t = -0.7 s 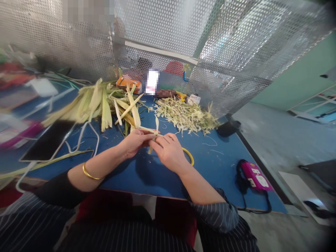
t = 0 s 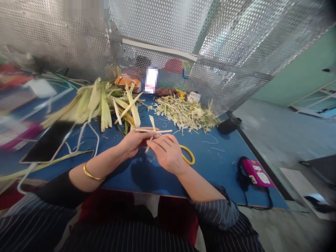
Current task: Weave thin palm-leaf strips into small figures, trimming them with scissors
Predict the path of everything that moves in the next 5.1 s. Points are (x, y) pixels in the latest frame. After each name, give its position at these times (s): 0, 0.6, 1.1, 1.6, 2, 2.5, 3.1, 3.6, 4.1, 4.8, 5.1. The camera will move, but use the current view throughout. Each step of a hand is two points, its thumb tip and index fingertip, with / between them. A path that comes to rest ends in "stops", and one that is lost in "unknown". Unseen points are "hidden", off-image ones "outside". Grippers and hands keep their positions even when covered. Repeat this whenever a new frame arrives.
woven palm-leaf figure: (154, 132) (157, 137) (160, 142) (155, 133) (156, 130) (154, 131) (154, 132) (157, 136) stops
red and yellow handled scissors: (176, 146) (171, 148) (170, 147) (168, 146) (171, 147) stops
left hand: (156, 134)/(158, 130) (161, 138)/(161, 141) (163, 142)/(163, 146) (158, 133)/(158, 133) (157, 131)/(160, 128) (156, 132)/(158, 129) (156, 132)/(158, 132) (158, 135)/(161, 135) (157, 134)/(158, 132) (156, 132)/(162, 133) (159, 134)/(162, 135)
right hand: (154, 147)/(148, 143) (165, 132)/(161, 135) (167, 131)/(164, 135) (163, 136)/(162, 140) (157, 139)/(158, 144) (161, 139)/(163, 146) (166, 134)/(164, 128) (161, 138)/(159, 140) (163, 139)/(160, 142) (160, 139)/(159, 140) (175, 129)/(170, 126)

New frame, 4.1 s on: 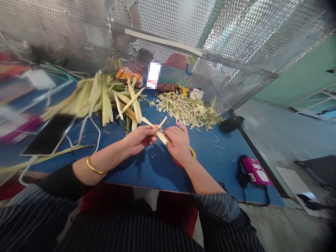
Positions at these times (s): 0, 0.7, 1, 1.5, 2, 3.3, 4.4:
woven palm-leaf figure: (158, 130) (159, 130) (159, 131) (161, 139) (158, 132) (159, 133) (158, 135)
left hand: (159, 131)/(160, 129) (159, 128)/(165, 129) (161, 130)/(164, 131) (164, 140)/(162, 148) (159, 133)/(165, 130) stops
right hand: (165, 135)/(162, 138) (163, 135)/(161, 136) (178, 125)/(173, 122) (169, 132)/(168, 134) (163, 138)/(158, 139) (164, 134)/(164, 137) (164, 136)/(163, 139)

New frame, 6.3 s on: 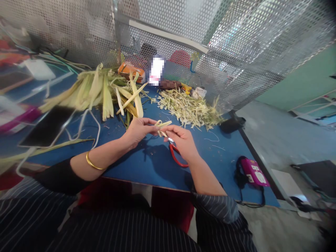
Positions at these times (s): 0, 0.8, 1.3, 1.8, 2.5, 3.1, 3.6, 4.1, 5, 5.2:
woven palm-leaf figure: (160, 127) (162, 132) (164, 134) (162, 139) (164, 142) (161, 135) (159, 128) stops
left hand: (161, 128)/(160, 126) (163, 133)/(163, 131) (161, 136)/(165, 134) (164, 140)/(167, 141) (168, 147)/(164, 151) (166, 138)/(164, 140) (162, 131)/(162, 133) (163, 129)/(160, 132) stops
right hand: (167, 133)/(161, 132) (165, 134)/(166, 138) (167, 132)/(167, 128) (167, 132)/(165, 134) (165, 131)/(163, 134) (168, 129)/(166, 133) (156, 141)/(150, 137) (155, 143)/(151, 141) (164, 133)/(165, 138) (167, 132)/(168, 137)

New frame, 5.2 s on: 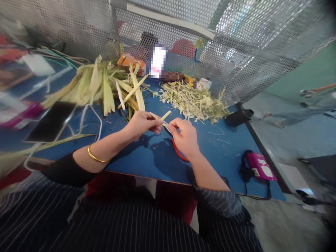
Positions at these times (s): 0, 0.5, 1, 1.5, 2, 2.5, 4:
woven palm-leaf figure: (162, 121) (162, 129) (164, 131) (164, 133) (165, 135) (163, 131) (162, 120)
left hand: (164, 122)/(162, 124) (168, 126)/(165, 133) (168, 134)/(167, 137) (168, 136)/(165, 140) (170, 136)/(167, 141) (168, 130)/(167, 136) (164, 121)/(163, 118)
right hand: (169, 126)/(171, 131) (168, 122)/(168, 126) (173, 121)/(173, 126) (163, 127)/(163, 129) (169, 123)/(168, 126) (170, 122)/(170, 127) (159, 131)/(159, 137)

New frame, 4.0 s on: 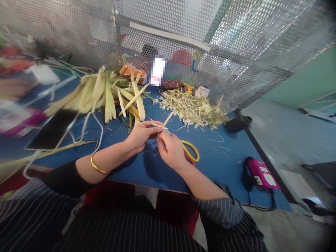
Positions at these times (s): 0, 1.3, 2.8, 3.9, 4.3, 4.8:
woven palm-leaf figure: (162, 127) (165, 138) (163, 142) (161, 127) (162, 131) (163, 134)
left hand: (164, 129)/(163, 125) (168, 140)/(165, 144) (167, 145)/(165, 148) (161, 124)/(163, 130) (164, 128)/(165, 133) (167, 138)/(164, 142)
right hand: (159, 139)/(160, 145) (168, 131)/(167, 130) (165, 133)/(165, 137) (175, 125)/(168, 128) (173, 127)/(168, 131) (169, 130)/(168, 134)

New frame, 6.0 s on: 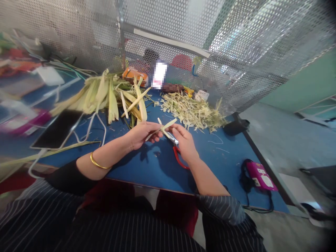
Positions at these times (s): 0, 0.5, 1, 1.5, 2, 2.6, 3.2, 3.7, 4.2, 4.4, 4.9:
woven palm-leaf figure: (163, 128) (165, 130) (163, 129) (162, 129) (162, 127) (163, 129) (167, 128) (167, 131) (169, 131) (169, 133) (167, 135)
left hand: (162, 127)/(163, 133) (166, 130)/(167, 133) (167, 134)/(164, 134) (163, 133)/(164, 134) (165, 130)/(162, 134) (167, 130)/(163, 134) (168, 132)/(167, 131) (168, 134)/(167, 133) (169, 133)/(170, 133) (170, 136)/(169, 133) (170, 140)/(166, 137)
right hand: (174, 129)/(168, 127) (167, 134)/(164, 136) (165, 135)/(164, 137) (164, 137)/(163, 138) (165, 135)/(164, 138) (164, 135)/(165, 138) (166, 134)/(162, 134) (166, 136)/(163, 137) (166, 136)/(162, 140) (164, 138)/(161, 141) (163, 139)/(161, 145)

